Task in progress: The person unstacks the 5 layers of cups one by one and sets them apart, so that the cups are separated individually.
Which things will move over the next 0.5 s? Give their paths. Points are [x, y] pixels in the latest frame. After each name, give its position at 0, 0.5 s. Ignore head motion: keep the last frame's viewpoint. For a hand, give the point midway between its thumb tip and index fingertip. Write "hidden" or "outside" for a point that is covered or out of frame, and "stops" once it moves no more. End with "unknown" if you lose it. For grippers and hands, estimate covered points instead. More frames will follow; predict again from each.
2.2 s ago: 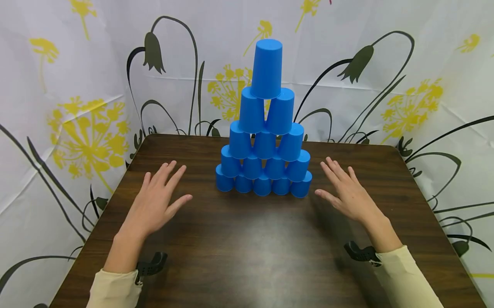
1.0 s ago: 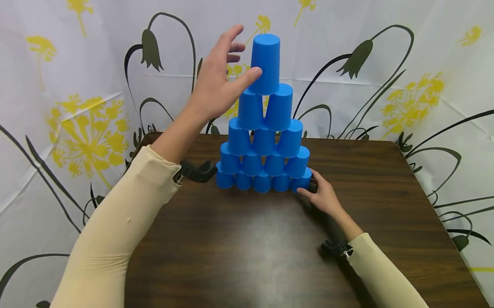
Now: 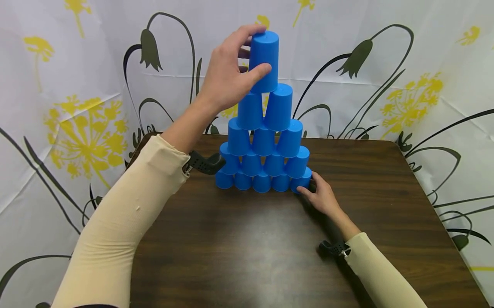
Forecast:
blue plastic cup: [264, 62] [205, 60]
left hand: [257, 48] [191, 49]

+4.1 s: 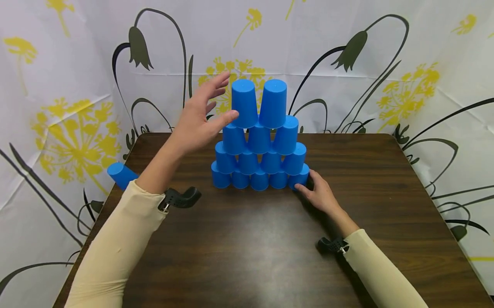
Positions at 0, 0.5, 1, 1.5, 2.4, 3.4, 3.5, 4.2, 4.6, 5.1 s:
blue plastic cup: [245, 104] [244, 104] [241, 101] [177, 114] [146, 170] [145, 174] [145, 174] [139, 173] stops
left hand: [225, 95] [240, 95] [235, 93] [167, 110] [139, 166] [137, 170] [137, 169] [134, 159] [170, 120] [254, 99]

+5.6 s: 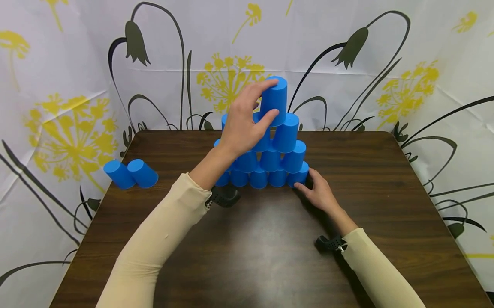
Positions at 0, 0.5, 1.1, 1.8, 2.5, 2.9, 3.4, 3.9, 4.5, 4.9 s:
blue plastic cup: [274, 101] [270, 98] [179, 127] [167, 167] [167, 170] [167, 170] [166, 166] stops
left hand: [267, 97] [262, 95] [168, 124] [159, 164] [158, 167] [157, 167] [152, 162] [187, 136] [224, 125] [225, 129]

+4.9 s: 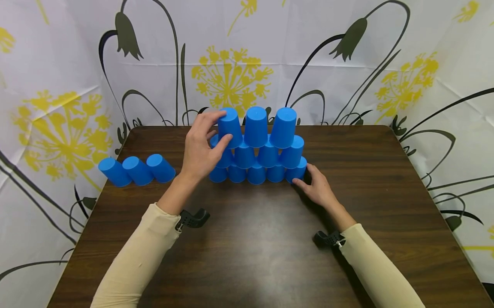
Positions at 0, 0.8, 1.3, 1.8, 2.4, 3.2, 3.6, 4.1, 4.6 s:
blue plastic cup: [229, 127] [219, 124] [176, 140] [183, 164] [185, 167] stops
left hand: [220, 125] [211, 122] [166, 137] [175, 160] [177, 164] [174, 164] [171, 151] [227, 126] [251, 125]

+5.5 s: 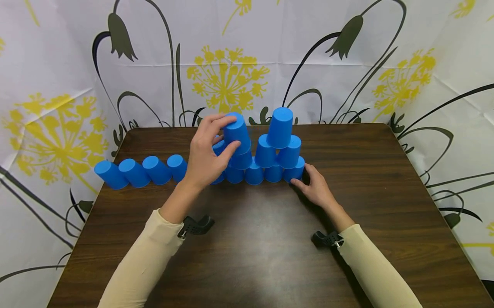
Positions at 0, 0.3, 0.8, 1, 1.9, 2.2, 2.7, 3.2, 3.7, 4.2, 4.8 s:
blue plastic cup: [237, 133] [183, 153] [110, 187] [108, 193] stops
blue plastic cup: [280, 127] [280, 127] [280, 127] [280, 127] [280, 127] [280, 127] [280, 127] [280, 127] [281, 127] [271, 129] [172, 161]
left hand: [227, 132] [172, 151] [100, 181] [98, 188] [95, 190] [92, 188] [150, 160] [261, 138] [277, 125] [265, 128] [159, 160]

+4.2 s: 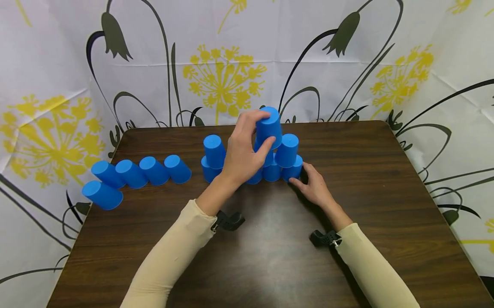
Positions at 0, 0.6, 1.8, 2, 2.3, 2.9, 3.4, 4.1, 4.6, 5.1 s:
blue plastic cup: [269, 128] [168, 162] [128, 193] [127, 193] [128, 194] [123, 192] stops
blue plastic cup: [215, 151] [215, 151] [215, 151] [215, 151] [215, 151] [215, 151] [215, 151] [216, 151] [205, 155] [158, 183]
left hand: [261, 127] [155, 161] [118, 189] [118, 189] [117, 189] [114, 177] [192, 157] [209, 151] [197, 154] [150, 181]

